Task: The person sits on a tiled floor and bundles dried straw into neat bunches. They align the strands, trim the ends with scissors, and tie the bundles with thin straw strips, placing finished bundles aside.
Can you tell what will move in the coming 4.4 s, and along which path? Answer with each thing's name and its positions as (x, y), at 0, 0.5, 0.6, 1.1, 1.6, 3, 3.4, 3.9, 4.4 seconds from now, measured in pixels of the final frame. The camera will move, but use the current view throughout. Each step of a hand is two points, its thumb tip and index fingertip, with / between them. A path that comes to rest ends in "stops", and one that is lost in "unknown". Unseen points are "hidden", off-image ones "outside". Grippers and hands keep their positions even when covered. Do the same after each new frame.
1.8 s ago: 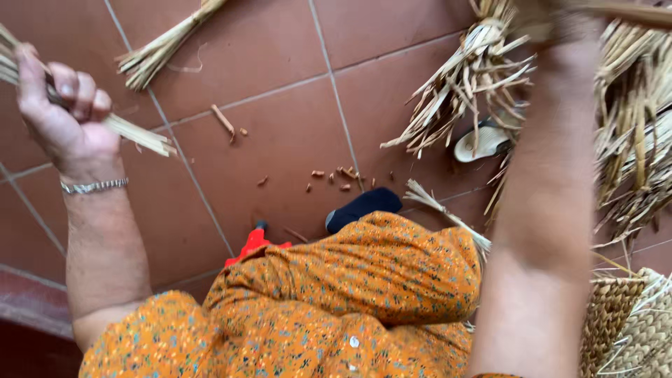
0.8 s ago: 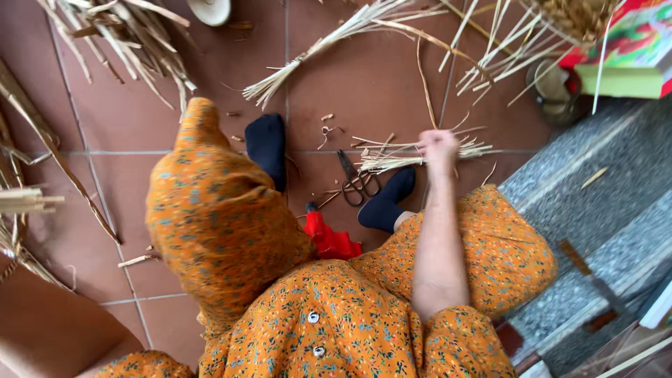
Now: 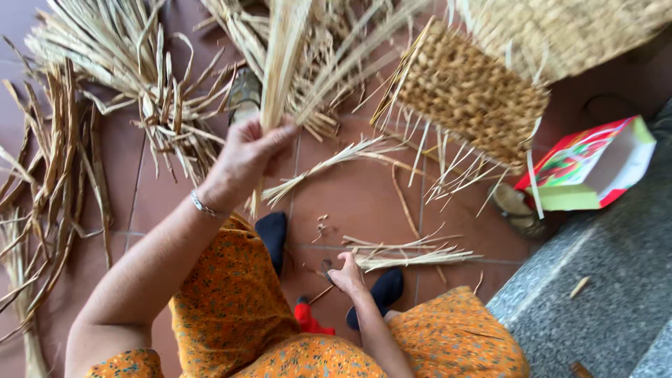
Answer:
bundle of thin pale straw strips: (286, 63) (351, 114) (352, 114) (295, 94) (247, 109) (281, 107) (304, 113) (303, 111) (309, 116)
black metal scissors: (332, 271) (483, 262) (512, 276) (475, 231) (436, 209) (525, 214) (475, 215) (445, 216) (458, 230)
left hand: (292, 126)/(294, 130) (323, 210)/(322, 215) (326, 216)/(320, 225) (298, 207)/(295, 216) (270, 218)/(274, 221) (279, 218)/(282, 217) (289, 219)/(293, 214) stops
right hand: (325, 269)/(339, 255) (495, 301)/(466, 232) (525, 315)/(487, 237) (498, 252)/(450, 196) (453, 225)/(412, 167) (552, 251)/(509, 171) (499, 233)/(454, 179) (422, 219)/(456, 187) (423, 234)/(475, 200)

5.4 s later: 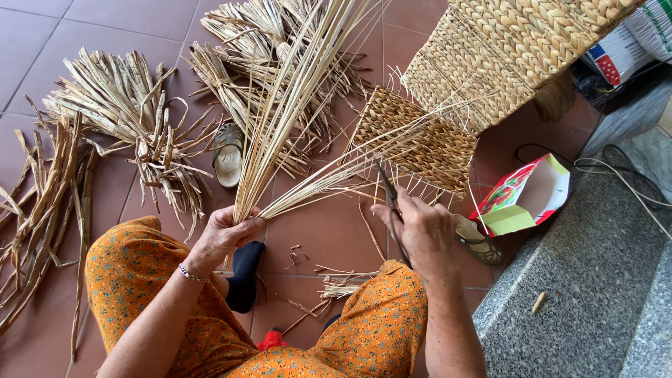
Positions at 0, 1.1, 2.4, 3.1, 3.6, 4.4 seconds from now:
bundle of thin pale straw strips: (273, 136) (316, 156) (330, 169) (331, 165) (334, 173) (334, 180)
black metal scissors: (393, 205) (378, 187) (381, 199) (396, 205) (425, 186) (424, 177)
left hand: (256, 221)/(261, 216) (272, 231)/(277, 229) (272, 237)/(279, 234) (269, 226)/(272, 236) (270, 231)/(276, 235) (269, 233)/(276, 230)
right hand: (372, 209)/(395, 191) (375, 190)/(362, 181) (378, 193)/(365, 187) (430, 203)/(373, 186) (451, 185)/(406, 163) (438, 175)/(404, 162)

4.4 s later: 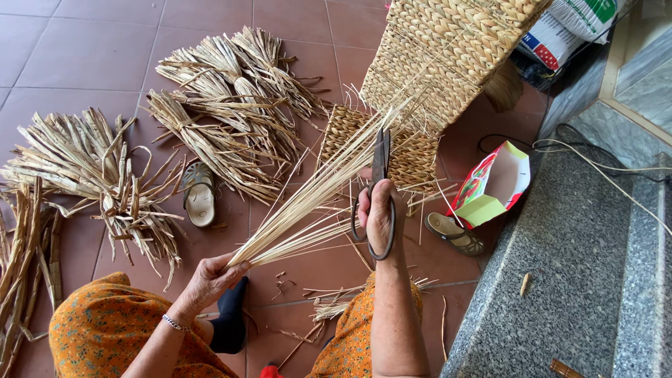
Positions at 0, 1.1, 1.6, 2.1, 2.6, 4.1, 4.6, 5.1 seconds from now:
black metal scissors: (379, 186) (386, 192) (361, 193) (377, 184) (379, 185) (423, 127) (451, 124) (456, 125)
left hand: (245, 266)/(253, 261) (229, 254)/(242, 268) (233, 255)/(244, 263) (234, 258)/(240, 265) (234, 258)/(236, 269) (233, 259)/(239, 261) (232, 260)/(239, 254) (228, 260)/(231, 248)
right hand: (389, 182)/(360, 174) (402, 190)/(368, 176) (376, 186)/(343, 185) (391, 180)/(363, 202) (390, 183)/(368, 207) (416, 125)/(405, 123) (439, 118)/(435, 115) (431, 121)/(443, 114)

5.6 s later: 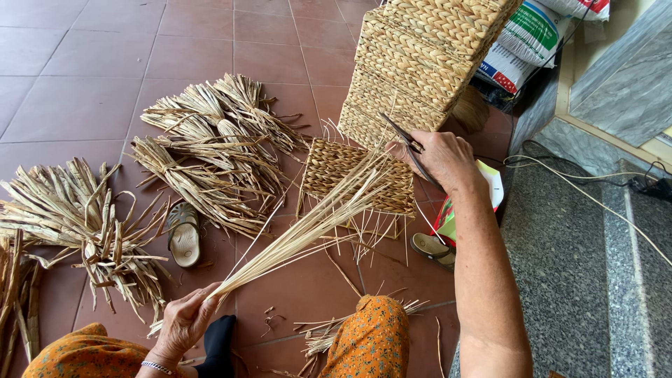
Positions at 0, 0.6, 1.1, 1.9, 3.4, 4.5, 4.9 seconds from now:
bundle of thin pale straw strips: (294, 236) (261, 214) (216, 182) (234, 182) (284, 180) (272, 184) (242, 178)
black metal scissors: (413, 147) (408, 171) (277, 310) (266, 308) stops
few thin straw strips: hidden hidden hidden hidden hidden (387, 197) (379, 225)
left hand: (216, 297)/(218, 281) (208, 284)/(212, 275) (199, 255)/(210, 252) (217, 257)/(218, 255) (255, 270)/(262, 255) (253, 266)/(257, 255) (237, 265)/(248, 266)
right hand: (388, 148)/(403, 142) (417, 159)/(392, 164) (265, 311)/(278, 295) (262, 246)/(260, 252) (331, 197)/(327, 192) (411, 186)/(400, 191) (427, 188)/(413, 189)

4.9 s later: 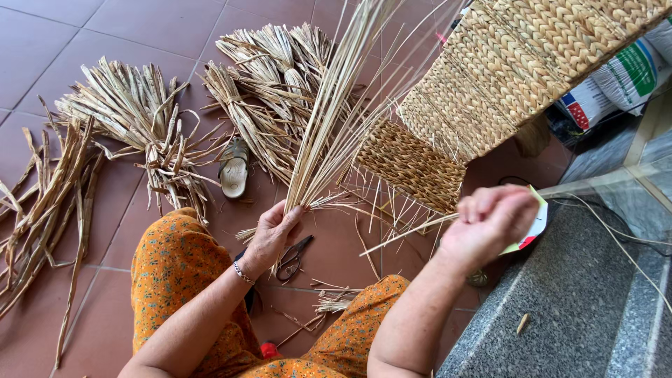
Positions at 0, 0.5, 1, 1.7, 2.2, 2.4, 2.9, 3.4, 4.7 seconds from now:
bundle of thin pale straw strips: (326, 131) (327, 145) (325, 144) (316, 137) (317, 143) (313, 147) (314, 147) (300, 140) (293, 148)
few thin straw strips: (462, 215) (381, 192) (380, 191) (386, 195) (369, 203) (380, 199) (435, 199) (410, 207) (411, 206)
left hand: (298, 210)/(305, 215) (297, 217)/(309, 222) (295, 219)/(309, 223) (302, 218)/(309, 213) (303, 218)/(309, 215) (305, 224)/(309, 217) (300, 219)/(305, 215) (303, 207)/(309, 203) (296, 206)/(306, 210)
right hand: (530, 195)/(508, 192) (395, 158)/(382, 149) (391, 153)/(383, 153) (403, 167)/(389, 170) (366, 182)/(360, 179) (386, 181)/(377, 183) (456, 180)/(446, 177) (421, 183)/(413, 185) (427, 182)/(417, 185)

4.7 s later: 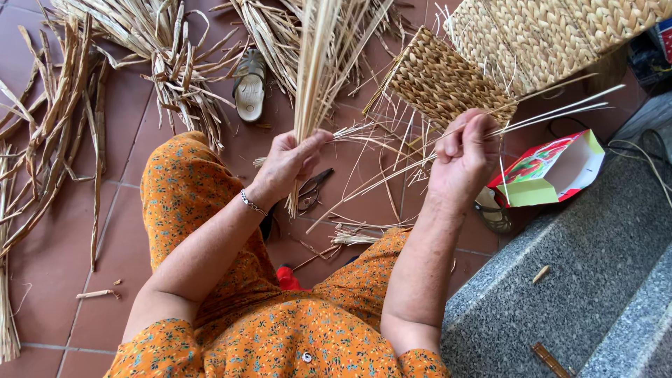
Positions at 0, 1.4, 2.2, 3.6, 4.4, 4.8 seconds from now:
bundle of thin pale straw strips: (318, 63) (298, 91) (352, 104) (411, 93) (373, 81) (348, 83)
few thin straw strips: (457, 147) (441, 206) (397, 235) (389, 235) stops
single thin straw strip: hidden hidden hidden (443, 151) (455, 145) (439, 192)
left hand: (319, 136)/(330, 142) (300, 120)/(300, 122) (337, 136)/(335, 142) (339, 170)/(340, 182) (334, 159)/(337, 162) (325, 153)/(329, 158)
right hand: (484, 118)/(470, 121) (472, 199)/(471, 197) (426, 205)/(425, 207) (451, 112)/(443, 103) (471, 136)/(467, 138) (498, 187)/(495, 188)

